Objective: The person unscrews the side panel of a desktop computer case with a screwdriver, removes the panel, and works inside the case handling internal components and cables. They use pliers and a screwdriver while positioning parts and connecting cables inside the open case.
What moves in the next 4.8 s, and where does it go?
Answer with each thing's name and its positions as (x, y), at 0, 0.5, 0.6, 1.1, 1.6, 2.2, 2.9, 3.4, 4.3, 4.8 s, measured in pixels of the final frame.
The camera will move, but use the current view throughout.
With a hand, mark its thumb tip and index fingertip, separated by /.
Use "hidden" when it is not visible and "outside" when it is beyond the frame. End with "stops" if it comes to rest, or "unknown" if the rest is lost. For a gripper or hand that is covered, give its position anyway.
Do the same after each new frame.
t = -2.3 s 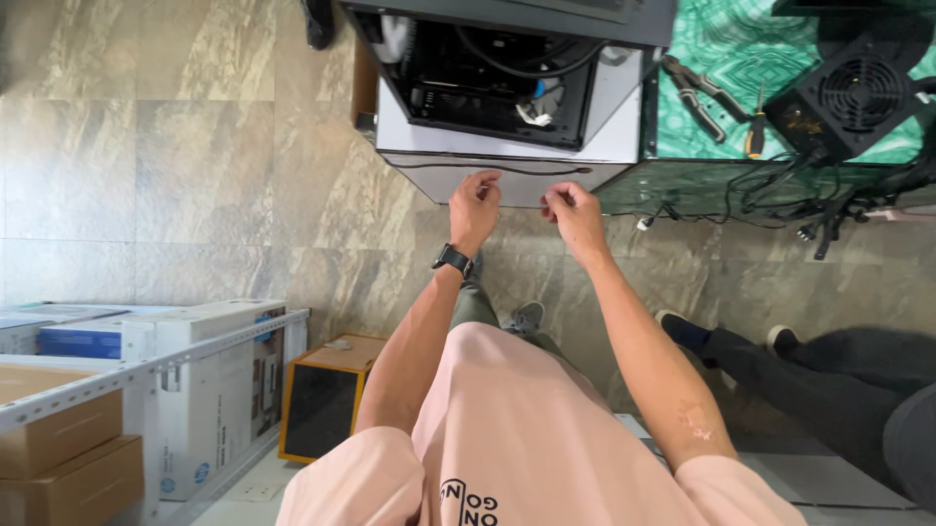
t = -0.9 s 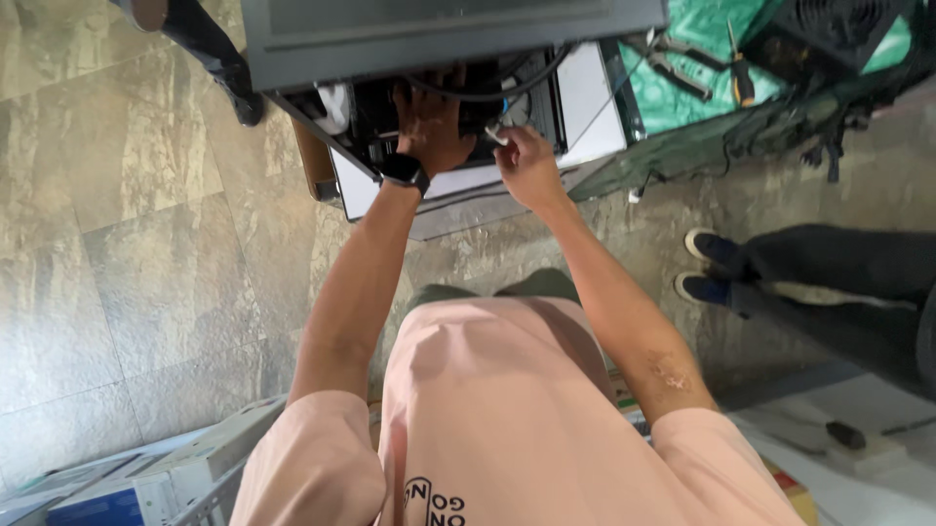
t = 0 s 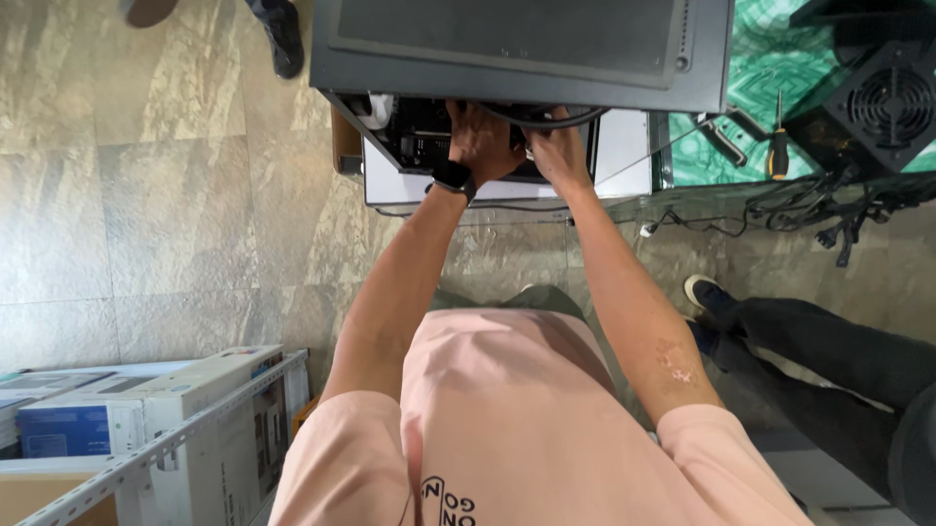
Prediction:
black desktop computer case: (512, 70) (512, 70) (512, 70) (522, 53) (521, 55) (507, 45) (501, 9) outside outside outside
black and orange screwdriver: (778, 146) (778, 146) (778, 146) (778, 146) (778, 146) (778, 146) (778, 146) (787, 131) (804, 101) outside
left hand: (527, 142)/(517, 89) (497, 165)/(492, 128) (474, 172)/(471, 146) (387, 134)/(335, 100) (370, 134)/(324, 97) (349, 43)/outside (473, 100)/(456, 41) (507, 96)/(491, 44) (499, 107)/(471, 38) (485, 102)/(473, 30)
right hand: (518, 108)/(523, 96) (534, 144)/(551, 142) (548, 164)/(556, 169) (611, 136)/(629, 89) (620, 160)/(648, 104) (655, 104)/(662, 52) (662, 47)/outside (736, 28)/outside (798, 90)/(814, 98) outside

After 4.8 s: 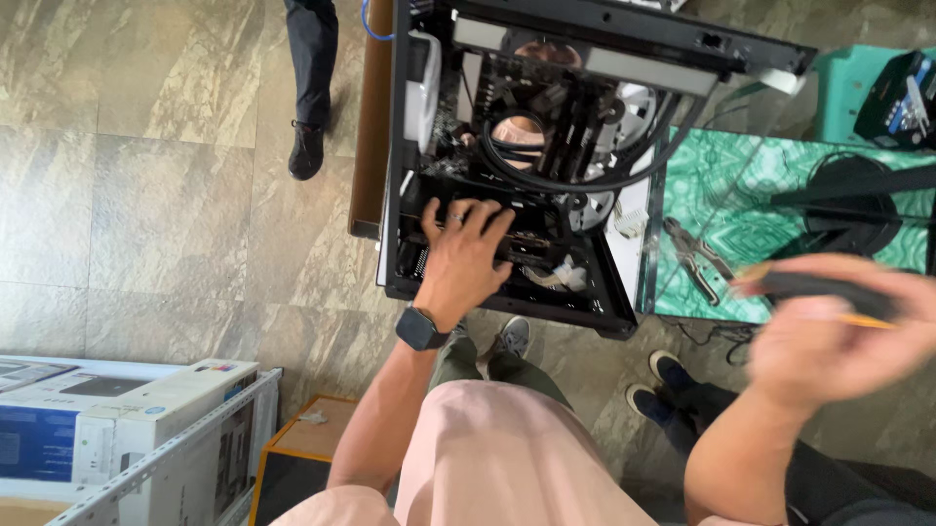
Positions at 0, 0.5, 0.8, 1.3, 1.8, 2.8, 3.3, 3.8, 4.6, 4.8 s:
black and orange screwdriver: (819, 292) (546, 211) (533, 218) (540, 223) (533, 223) (721, 260) (707, 261) stops
black graphics card: (500, 237) (500, 238) (498, 238) (504, 239) (502, 238) (490, 226) (488, 224) (497, 230) (496, 212) (497, 216)
left hand: (508, 266)/(509, 212) (500, 260)/(499, 207) (495, 259)/(497, 207) (493, 258)/(496, 209) (493, 260)/(497, 208) (504, 263)/(506, 215) (507, 267)/(510, 219) (481, 265)/(491, 219) (497, 281)/(409, 215) (497, 281)/(408, 214)
right hand: (815, 288)/(845, 268) (531, 213)/(544, 194) (520, 216)/(525, 200) (520, 216)/(530, 202) (517, 212)/(523, 204) (711, 255)/(735, 255) (724, 264)/(750, 248) (499, 266)/(488, 217) (509, 248)/(499, 215) (505, 242)/(501, 217)

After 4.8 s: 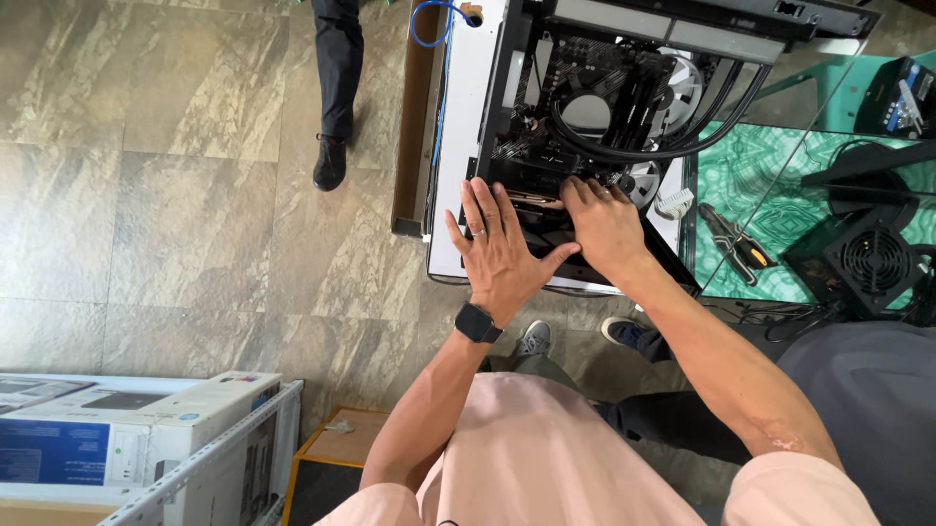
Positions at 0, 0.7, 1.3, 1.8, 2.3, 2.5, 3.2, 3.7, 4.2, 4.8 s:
left hand: (577, 245)/(493, 183) (468, 194)/(465, 185) (445, 204)/(466, 154) (466, 163)/(470, 153) (469, 166)/(474, 155) (461, 178)/(470, 161) (464, 213)/(473, 202) (469, 208)/(471, 196) (426, 174)/(422, 166) (590, 221)/(594, 201)
right hand: (576, 213)/(572, 190) (567, 232)/(574, 180) (567, 232)/(575, 180) (557, 240)/(588, 175) (557, 239)/(582, 178) (562, 242)/(583, 177) (540, 234)/(571, 182) (535, 234)/(564, 187) (553, 215)/(547, 184) (612, 209)/(607, 224)

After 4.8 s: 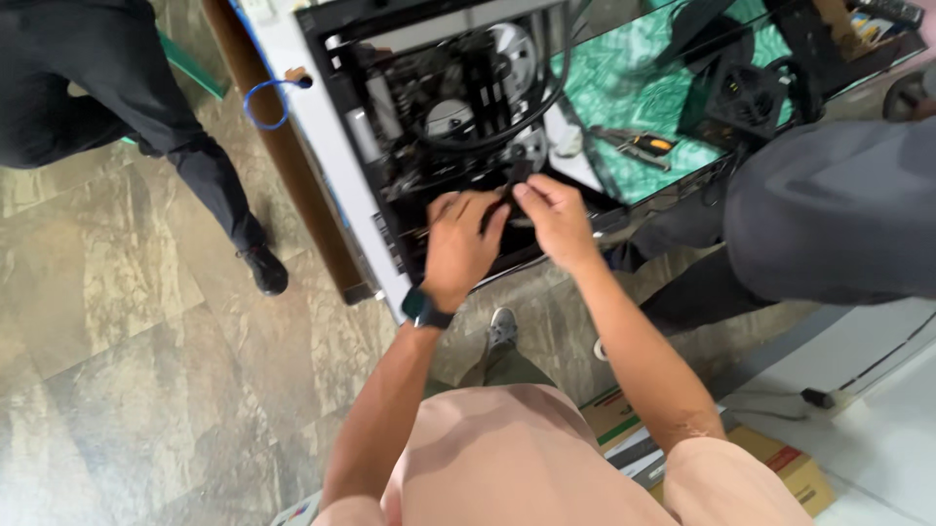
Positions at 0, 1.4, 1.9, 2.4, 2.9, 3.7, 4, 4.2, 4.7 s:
black graphics card: (468, 219) (481, 205) (477, 211) (477, 211) (478, 204) (466, 202) (456, 209) (459, 208) (464, 212)
left hand: (505, 211)/(498, 194) (513, 226)/(505, 179) (458, 234)/(458, 200) (467, 239)/(458, 202) (478, 236)/(462, 191) (465, 231)/(459, 185) (402, 239)/(375, 210) (399, 233)/(369, 201) (401, 232)/(368, 200)
right hand: (518, 188)/(522, 202) (664, 127)/(674, 112) (504, 227)/(480, 194) (506, 227)/(483, 182) (508, 225)/(487, 177) (486, 234)/(463, 182) (477, 235)/(445, 192) (479, 234)/(448, 187) (493, 230)/(460, 187)

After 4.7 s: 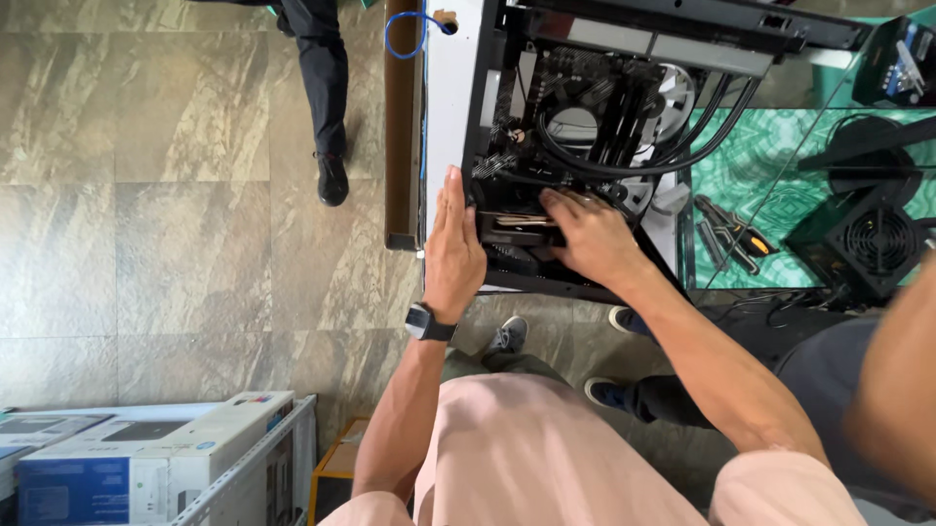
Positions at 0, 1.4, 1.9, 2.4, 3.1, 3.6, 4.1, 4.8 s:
black and orange screwdriver: (749, 238) (749, 238) (749, 238) (749, 238) (749, 238) (761, 240) (905, 225) (599, 204)
black graphics card: (535, 221) (561, 217) (557, 218) (555, 215) (562, 214) (562, 216) (555, 216) (549, 218)
left hand: (469, 213)/(455, 169) (532, 231)/(548, 194) (545, 241)/(557, 195) (545, 241)/(555, 200) (548, 240)/(570, 199) (547, 244)/(571, 201) (547, 249)/(566, 201) (546, 241)/(562, 203)
right hand: (554, 251)/(544, 197) (575, 267)/(583, 187) (567, 263)/(576, 188) (552, 256)/(569, 177) (784, 218)/(784, 215) (750, 232)/(772, 235) outside/(934, 224) (581, 205)/(595, 185)

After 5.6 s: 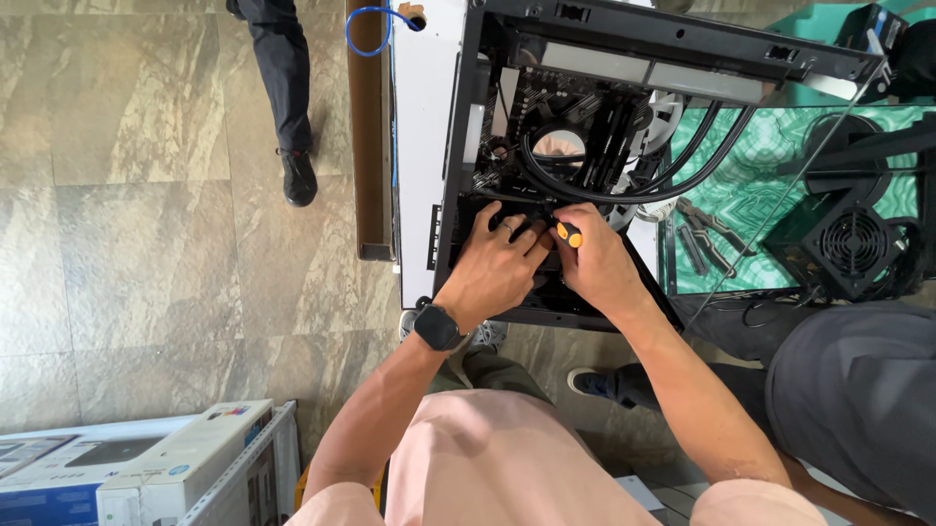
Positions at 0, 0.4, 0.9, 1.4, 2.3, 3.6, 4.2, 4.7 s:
black and orange screwdriver: (566, 232) (586, 236) (868, 244) (712, 250) (699, 253) stops
left hand: (528, 267)/(546, 234) (532, 269)/(547, 236) (532, 265)/(548, 230) (533, 271)/(549, 227) (530, 274)/(549, 234) (530, 269)/(541, 233) (422, 230)/(429, 207) (424, 230)/(426, 222)
right hand: (556, 235)/(565, 214) (570, 237)/(586, 221) (920, 218)/(921, 223) (692, 241)/(718, 239) (624, 242)/(633, 238) (598, 216)/(587, 227) (600, 210)/(592, 223) (594, 215)/(586, 226)

